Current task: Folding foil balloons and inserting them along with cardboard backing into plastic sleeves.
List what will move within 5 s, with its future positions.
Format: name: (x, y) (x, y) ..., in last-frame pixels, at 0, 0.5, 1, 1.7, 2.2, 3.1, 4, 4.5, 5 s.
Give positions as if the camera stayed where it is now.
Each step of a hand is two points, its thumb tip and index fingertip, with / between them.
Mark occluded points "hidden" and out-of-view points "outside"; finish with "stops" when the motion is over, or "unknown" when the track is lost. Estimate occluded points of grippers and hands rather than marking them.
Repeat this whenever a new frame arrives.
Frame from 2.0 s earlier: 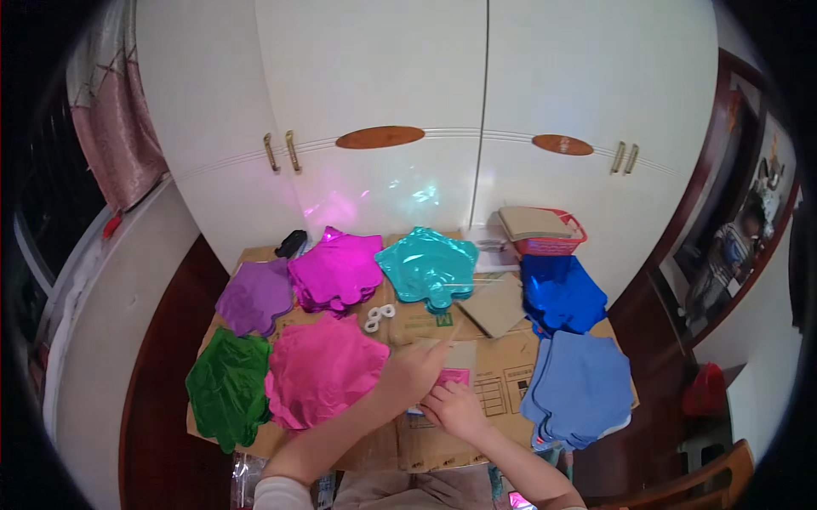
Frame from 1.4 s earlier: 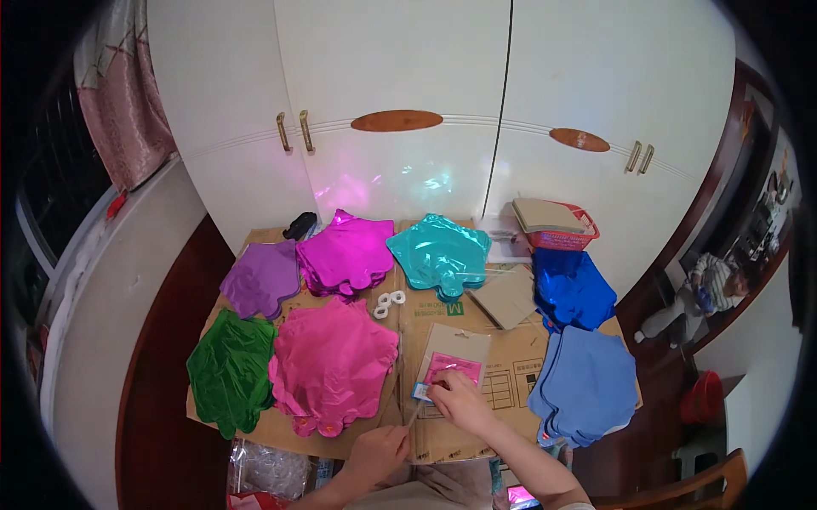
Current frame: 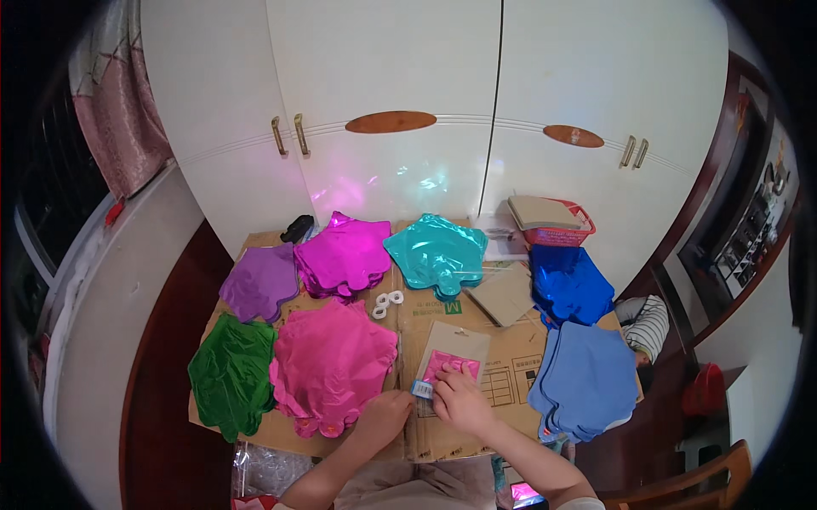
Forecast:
plastic sleeve with cardboard backing and folded balloons: (452, 360) (450, 361) (451, 361) (444, 379) (443, 378) (467, 389) hidden hidden hidden
left hand: (410, 405)/(408, 402) (461, 420)/(464, 414) (468, 420)/(468, 414) (397, 437)/(410, 429) (416, 413)/(411, 409) (424, 428)/(429, 423) (305, 489)/(314, 483) (260, 464)/(257, 459) (293, 414)/(287, 401)
right hand: (438, 397)/(437, 383) (459, 394)/(443, 382) (455, 395)/(442, 384) (464, 415)/(453, 405) (457, 419)/(461, 407) (484, 422)/(479, 416) (447, 487)/(434, 475) (309, 414)/(316, 408) (312, 401)/(319, 391)

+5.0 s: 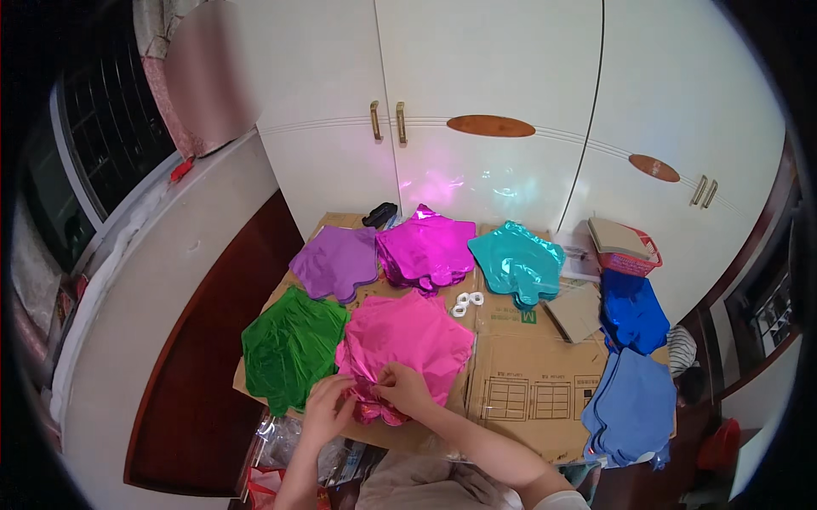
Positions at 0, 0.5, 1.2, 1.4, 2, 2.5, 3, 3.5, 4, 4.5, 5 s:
pink foil balloon: (406, 348) (405, 348) (518, 350) (498, 366) (511, 376) (515, 374) (515, 376) (517, 383) stops
bunch of foil balloons with light blue one on top: (634, 402) (634, 402) (634, 402) (634, 402) (637, 407) (637, 405) (669, 376) (634, 304) (632, 309) (637, 307) (709, 322)
left hand: (354, 398)/(351, 384) (372, 394)/(369, 373) (383, 396)/(372, 363) (388, 390)/(383, 363) (494, 427)/(515, 394) (529, 428)/(543, 402) (490, 434)/(504, 412) (468, 414)/(475, 392) (522, 381)/(530, 361) (603, 321)/(608, 312) (601, 326)/(603, 320)
right hand: (373, 387)/(382, 378) (376, 374)/(375, 371) (496, 400)/(496, 391) (478, 422)/(482, 413) (598, 421)/(607, 415) (601, 424)/(606, 419) (692, 348)/(695, 346) (606, 321)/(610, 321) (604, 319)/(612, 322) (612, 318)/(617, 323) (724, 300)/(725, 298)

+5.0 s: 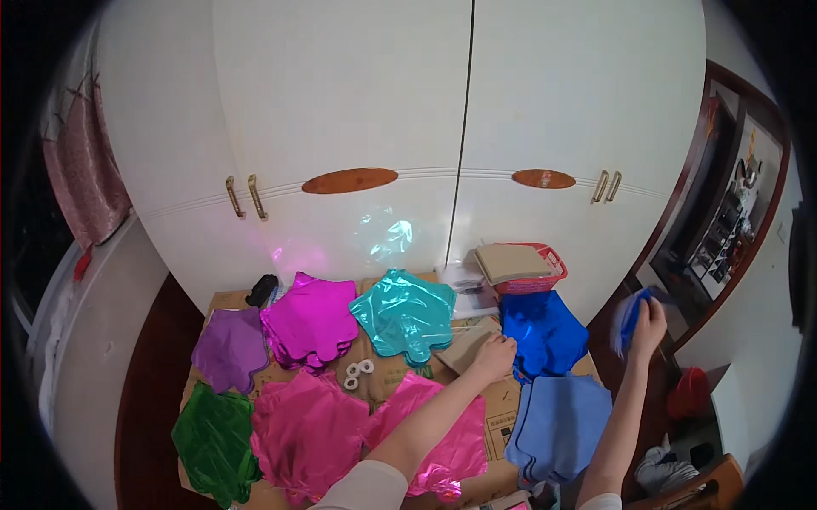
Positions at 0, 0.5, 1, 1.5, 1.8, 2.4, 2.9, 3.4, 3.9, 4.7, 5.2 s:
bunch of foil balloons with light blue one on top: (632, 321) (439, 301) (431, 271) (509, 251) (527, 257) (540, 286) (548, 291) (517, 297) (405, 305) (404, 305) (424, 287)
thin clear plastic straw: hidden hidden hidden hidden (465, 324) (503, 377) hidden hidden hidden hidden hidden
left hand: (510, 354)/(511, 347) (400, 380)/(403, 367) (423, 330)/(424, 312) (443, 308)/(449, 303) (456, 323)/(454, 316) (482, 375)/(484, 370) (466, 333)/(464, 331) (481, 336)/(477, 332) (373, 411)/(364, 403) (395, 353)/(391, 339) (398, 359)/(401, 343)
right hand: (644, 299)/(644, 296) (405, 337)/(406, 334) (470, 271)/(461, 262) (558, 263)/(552, 252) (570, 277)/(564, 266) (588, 301)/(584, 288) (582, 304)/(578, 292) (548, 308)/(543, 294) (396, 355)/(397, 351) (404, 329)/(408, 329) (464, 265)/(472, 260)

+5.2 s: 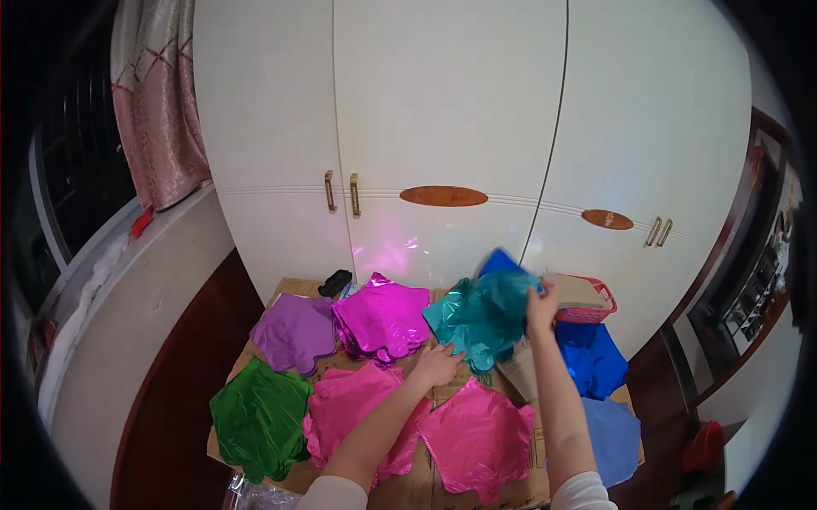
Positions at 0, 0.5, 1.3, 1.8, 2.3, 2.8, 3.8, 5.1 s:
bunch of foil balloons with light blue one on top: (495, 302) (469, 262) (383, 309) (442, 265) (324, 281) (299, 328) (309, 324) (257, 415)
left hand: (458, 367)/(462, 352) (432, 364)/(426, 355) (364, 353)/(361, 342) (374, 352)/(372, 342) (318, 357)/(308, 352) (276, 382)/(265, 367) (283, 370)/(280, 362) (241, 481)/(233, 471)
right hand: (531, 288)/(538, 285) (430, 294)/(424, 288) (372, 340)/(378, 339) (473, 256)/(475, 260) (310, 311)/(313, 307) (288, 368)/(290, 365) (293, 346)/(299, 341) (251, 466)/(254, 462)

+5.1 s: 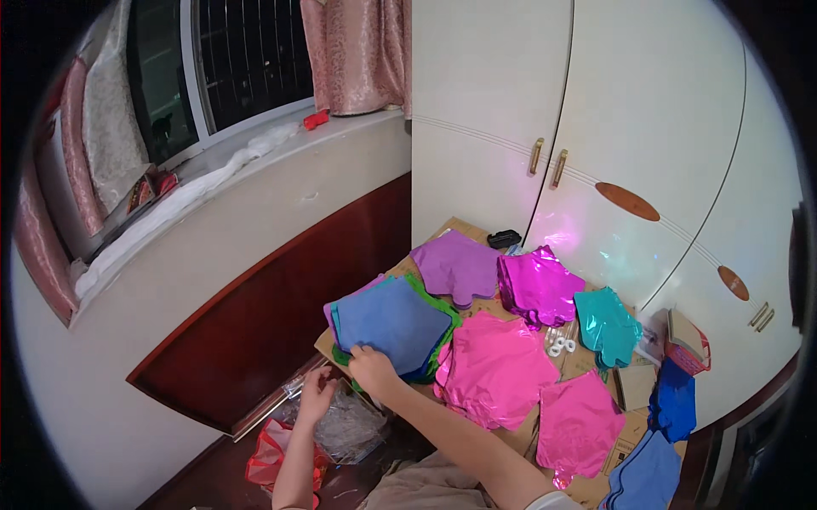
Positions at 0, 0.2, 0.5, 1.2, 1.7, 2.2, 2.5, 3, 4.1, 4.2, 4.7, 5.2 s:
bunch of foil balloons with light blue one on top: (392, 325) (398, 327) (396, 325) (406, 329) (406, 326) (411, 325) (473, 260) (638, 321) (573, 421) (571, 423) (559, 431) (547, 452)
left hand: (331, 381)/(329, 369) (341, 376)/(336, 363) (348, 364)/(343, 350) (357, 363)/(355, 344) (356, 362)/(358, 351) (357, 362)/(358, 355) (354, 364)/(356, 353) (406, 375)/(406, 361) (529, 410)/(524, 390) (525, 415)/(520, 391) (495, 499)/(499, 493) (514, 499)/(520, 509)
right hand: (357, 370)/(361, 368) (360, 369)/(364, 366) (359, 364)/(364, 364) (363, 355)/(365, 350) (365, 349)/(367, 351) (368, 341)/(369, 339) (490, 271)/(487, 270) (630, 392)/(634, 379) (598, 429)/(620, 410) (599, 424)/(619, 407) (593, 443)/(603, 424) (584, 453)/(593, 439)

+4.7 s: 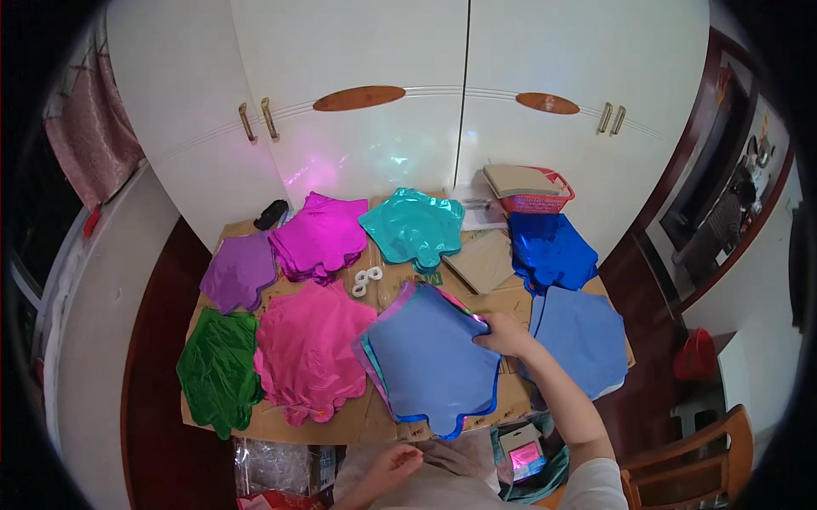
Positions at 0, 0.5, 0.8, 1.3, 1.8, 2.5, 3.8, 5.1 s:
bunch of foil balloons with light blue one on top: (430, 358) (430, 387) (432, 392) (428, 392) (437, 390) (436, 389) (441, 385) (442, 359)
left hand: (419, 460)/(421, 451) (436, 451)/(457, 451) (437, 456)/(452, 455) (435, 450)/(454, 452) (435, 442)/(457, 446) (441, 441)/(460, 444) (453, 439)/(459, 446) (417, 397)/(419, 399)
right hand: (476, 348)/(476, 322) (471, 366)/(474, 343) (422, 325)/(414, 301) (401, 323)/(405, 319) (432, 306)/(437, 304) (412, 327)/(427, 324) (425, 310)/(436, 307) (438, 370)/(432, 351)

